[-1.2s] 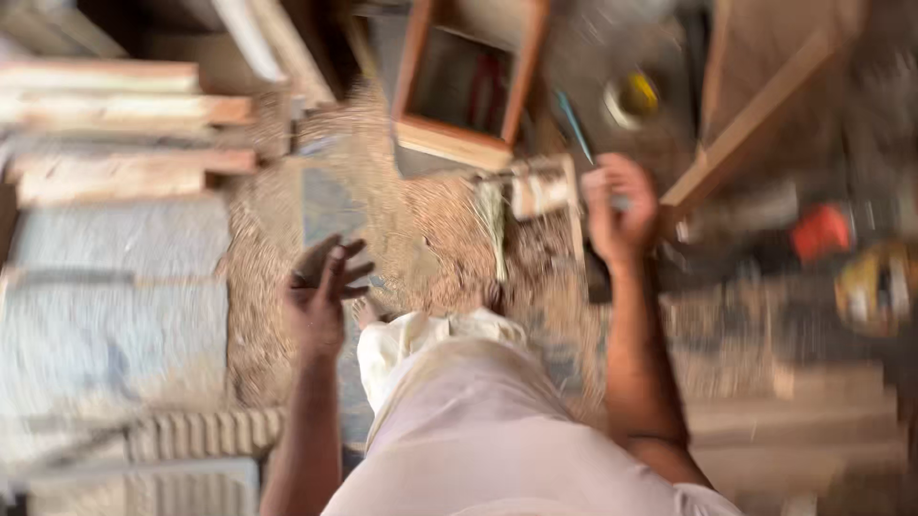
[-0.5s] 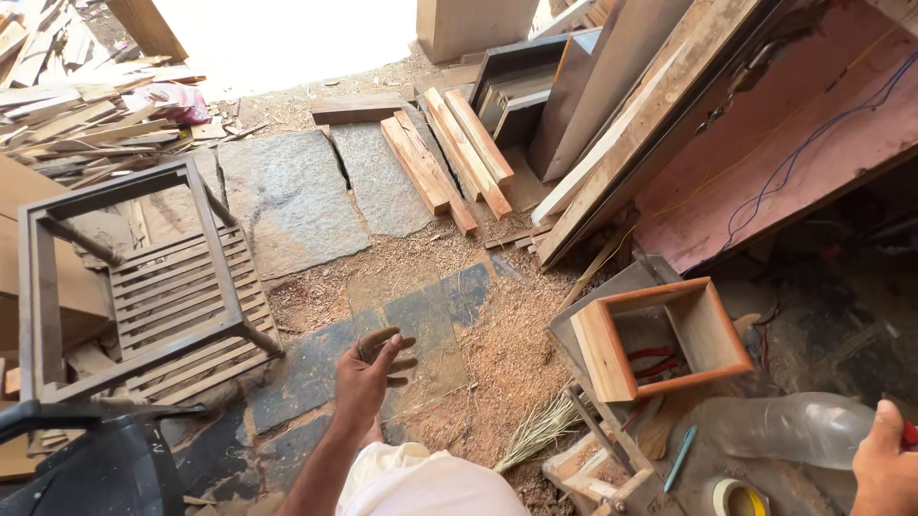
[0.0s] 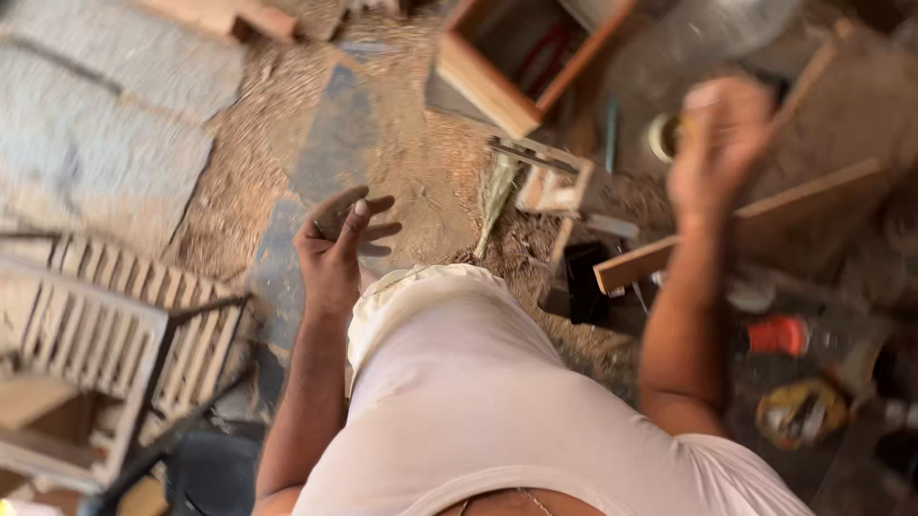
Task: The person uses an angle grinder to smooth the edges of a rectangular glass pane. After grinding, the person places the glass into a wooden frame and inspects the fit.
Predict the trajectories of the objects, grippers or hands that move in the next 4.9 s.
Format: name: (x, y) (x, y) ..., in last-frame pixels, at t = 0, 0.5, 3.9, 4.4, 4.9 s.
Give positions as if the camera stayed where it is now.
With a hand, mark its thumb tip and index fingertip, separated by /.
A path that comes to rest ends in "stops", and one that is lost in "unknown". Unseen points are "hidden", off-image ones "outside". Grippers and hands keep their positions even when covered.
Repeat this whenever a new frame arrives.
rectangular glass pane: (697, 93) (662, 181) hidden hidden hidden
bunch of yellow and blue wires: hidden hidden (277, 365) (304, 436) outside
left hand: (363, 209)/(366, 190) (564, 177)/(558, 167) (354, 97)/(369, 99) (266, 377)/(274, 358) (418, 197)/(403, 179)
right hand: (707, 103)/(705, 106) (650, 230)/(640, 223) unknown

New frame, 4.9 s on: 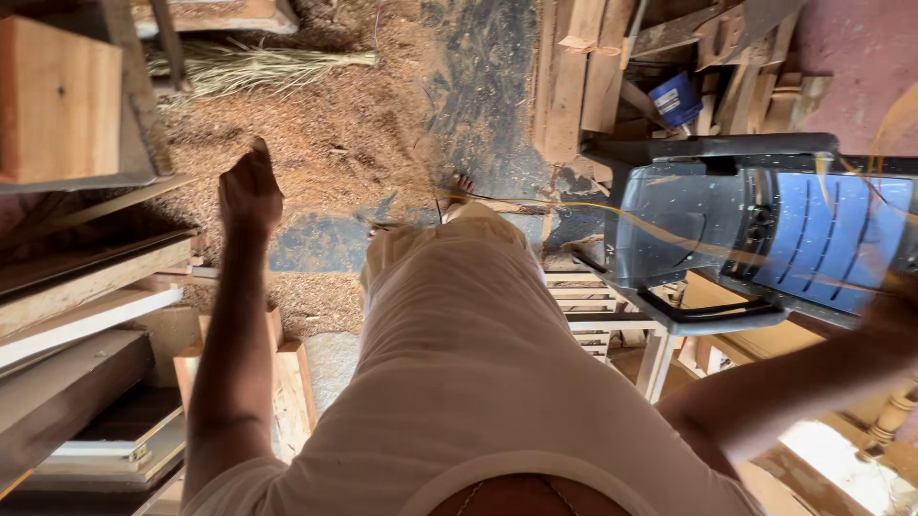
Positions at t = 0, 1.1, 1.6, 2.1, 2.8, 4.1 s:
bunch of yellow and blue wires: (746, 247) outside outside outside outside outside
left hand: (276, 148)/(277, 172) outside outside outside outside outside

